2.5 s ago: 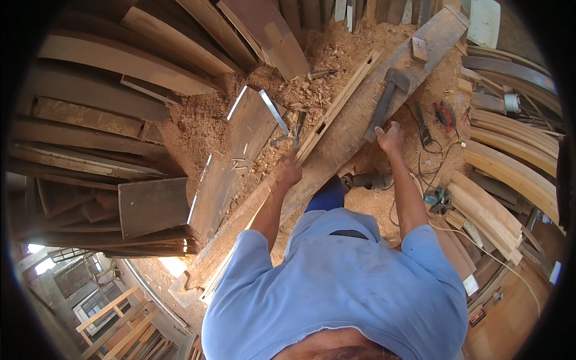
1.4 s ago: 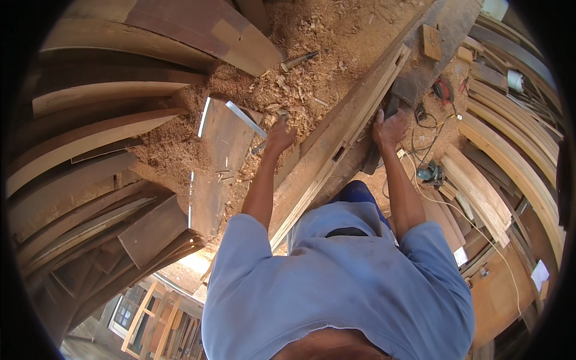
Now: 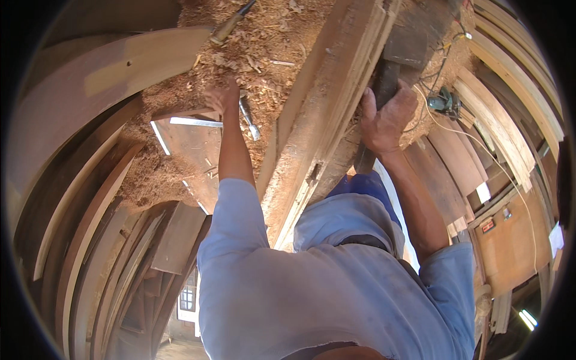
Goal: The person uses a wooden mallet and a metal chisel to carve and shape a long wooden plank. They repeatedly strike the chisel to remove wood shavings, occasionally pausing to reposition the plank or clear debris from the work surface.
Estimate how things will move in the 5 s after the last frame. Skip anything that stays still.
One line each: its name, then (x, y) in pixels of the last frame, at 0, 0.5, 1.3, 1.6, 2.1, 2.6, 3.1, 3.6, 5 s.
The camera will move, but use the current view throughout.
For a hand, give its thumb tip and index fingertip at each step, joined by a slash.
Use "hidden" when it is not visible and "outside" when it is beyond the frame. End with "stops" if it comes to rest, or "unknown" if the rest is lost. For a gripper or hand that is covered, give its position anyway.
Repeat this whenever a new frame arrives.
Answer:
hatchet with dark handle: (387, 79) (383, 77) (379, 69) (386, 79) (387, 76) (410, 99) (408, 205) (400, 228) (401, 287)
long narrow chisel with wooden handle: (232, 22) (232, 22) (232, 22) (232, 22) (255, 36) (240, 162) (400, 235) (391, 252) (350, 333)
long grooved plank with mortises: (329, 139) (329, 139) (329, 139) (329, 139) (329, 139) (329, 139) (329, 139) (295, 87) (312, 183)
left hand: (233, 79)/(212, 83) (237, 96)/(226, 86) (244, 95)/(235, 78) (246, 51)/(236, 34) (258, 49)/(240, 30) (265, 146)/(277, 141) (376, 232)/(382, 219) (303, 122)/(275, 99) (386, 298)/(380, 282)
right hand: (365, 92)/(396, 79) (361, 85)/(393, 73) (362, 90)/(391, 71) (369, 101)/(396, 81) (367, 104)/(395, 82) (398, 113)/(410, 104) (392, 216)/(392, 200) (390, 234)/(393, 221) (371, 291)/(380, 279)

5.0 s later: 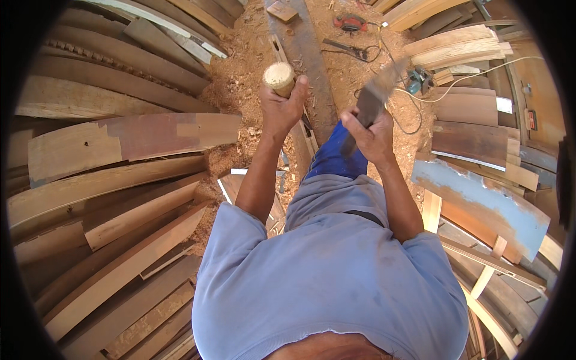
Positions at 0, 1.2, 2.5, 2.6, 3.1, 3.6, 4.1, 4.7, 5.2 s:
hatchet with dark handle: (371, 103) (365, 127) (314, 57) (342, 26) (335, 91) (518, 104) (381, 18) (332, 57) (462, 18)
long narrow chisel with wooden handle: (282, 85) (278, 87) (281, 103) (286, 105) (310, 141) (288, 89) (291, 74) (299, 96) (295, 106)
left hand: (305, 78)/(300, 80) (302, 80)/(293, 86) (303, 96)/(296, 99) (306, 101)/(298, 102) (324, 123)/(315, 122) (306, 79)/(298, 83) (308, 74)/(304, 75) (316, 94)/(309, 92) (316, 100)/(307, 98)
right hand: (345, 117)/(350, 113) (335, 133)/(347, 125) (326, 78)/(328, 54) (335, 51)/(340, 27) (347, 104)/(351, 82) (493, 70)/(498, 67) (364, 42)/(371, 32) (344, 84)/(348, 67) (415, 30)/(424, 11)

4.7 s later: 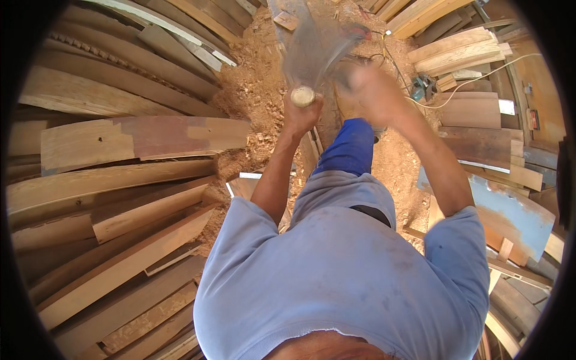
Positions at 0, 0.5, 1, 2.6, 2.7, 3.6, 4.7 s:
hatchet with dark handle: (331, 61) (428, 11) (493, 42) (384, 144) (384, 143) (424, 132) (362, 133)
long narrow chisel with wooden handle: (303, 98) (299, 107) (299, 90) (324, 185) (325, 189) (282, 98) (282, 68)
left hand: (320, 97)/(313, 95) (319, 103)/(311, 102) (315, 92)/(307, 90) (338, 181)/(333, 181) (339, 187)/(334, 187) (303, 88)/(292, 93) (294, 63)/(293, 68)
right hand: (343, 85)/(346, 70) (387, 27)/(398, 11) (458, 8)/(462, 7) (358, 146)/(362, 150) (357, 146)/(361, 150) (376, 140)/(383, 143) (337, 147)/(339, 142)

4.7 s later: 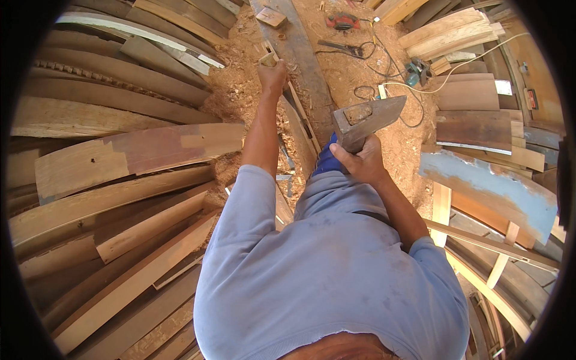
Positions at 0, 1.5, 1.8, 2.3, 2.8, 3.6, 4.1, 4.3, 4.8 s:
hatchet with dark handle: (360, 129) (376, 87) (324, 93) (324, 102) (371, 125) (362, 142) (364, 137) (362, 113) (372, 24)
long narrow chisel with wooden handle: (271, 65) (297, 102) (297, 118) (298, 118) (328, 196) (267, 125) (260, 139) (262, 123) (262, 97)
left hand: (283, 58)/(283, 64) (315, 94)/(308, 96) (316, 105)/(311, 101) (319, 108)/(314, 97) (342, 189)/(340, 188) (281, 145)/(289, 143) (275, 155)/(281, 146) (273, 119)/(264, 114) (266, 77)/(260, 83)
right hand: (334, 147)/(336, 141) (341, 109)/(352, 105) (341, 115)/(342, 96) (345, 125)/(344, 102) (345, 149)/(348, 141) (353, 160)/(356, 151) (357, 155)/(359, 150) (355, 133)/(358, 126) (347, 49)/(349, 35)

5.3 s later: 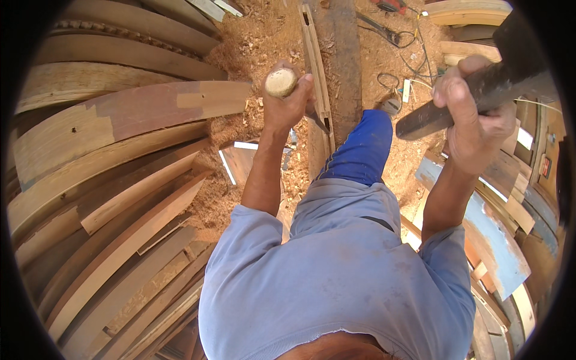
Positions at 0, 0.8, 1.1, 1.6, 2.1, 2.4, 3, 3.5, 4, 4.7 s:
hatchet with dark handle: (495, 83) (349, 92) (350, 110) (396, 117) (417, 159) (412, 165) (363, 76) (349, 65) (344, 65) (400, 156)
long narrow chisel with wooden handle: (293, 94) (313, 142) (313, 133) (339, 176) (299, 181) (292, 125) (271, 114) (270, 104) stops
short chisel with wide shiny blade: (293, 136) (293, 136) (293, 136) (293, 136) (293, 136) (293, 136) (293, 136) (288, 108) (292, 101) (346, 117)
left hand: (309, 74)/(300, 79) (334, 110)/(322, 112) (336, 111)/(326, 102) (349, 143)/(341, 143) (314, 136)/(305, 133) (296, 133)/(304, 126) (283, 144)/(282, 140) (296, 124)/(285, 124) (297, 117)/(290, 111) (347, 101)/(342, 93)
right hand: (451, 77)/(457, 63) (369, 109)/(374, 85) (372, 131)/(375, 106) (383, 152)/(390, 118) (402, 170)/(405, 169) (397, 179)/(399, 179) (354, 87)/(359, 85) (334, 72)/(346, 75) (331, 70)/(345, 71) (370, 156)/(377, 158)

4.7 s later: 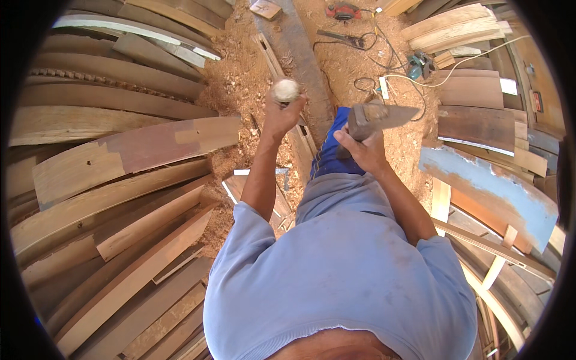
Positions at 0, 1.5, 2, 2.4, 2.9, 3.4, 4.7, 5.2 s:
hatchet with dark handle: (364, 126) (415, 106) (386, 80) (338, 76) (323, 111) (321, 108) (370, 132) (411, 95)
short chisel with wide shiny blade: (287, 95) (303, 105) (295, 127) (308, 113) (292, 128) (297, 129) (303, 94) (309, 95)
left hand: (305, 96)/(299, 90) (318, 102)/(313, 99) (311, 119)/(304, 116) (323, 107)/(314, 103) (309, 120)/(305, 105) (313, 127)/(308, 112) (317, 89)/(311, 90) (323, 94)/(316, 90)
right hand: (337, 134)/(345, 135) (363, 112)/(370, 106) (331, 101)/(339, 80) (329, 109)/(335, 88) (329, 133)/(331, 114) (326, 129)/(329, 109) (344, 147)/(345, 134) (371, 103)/(378, 101)

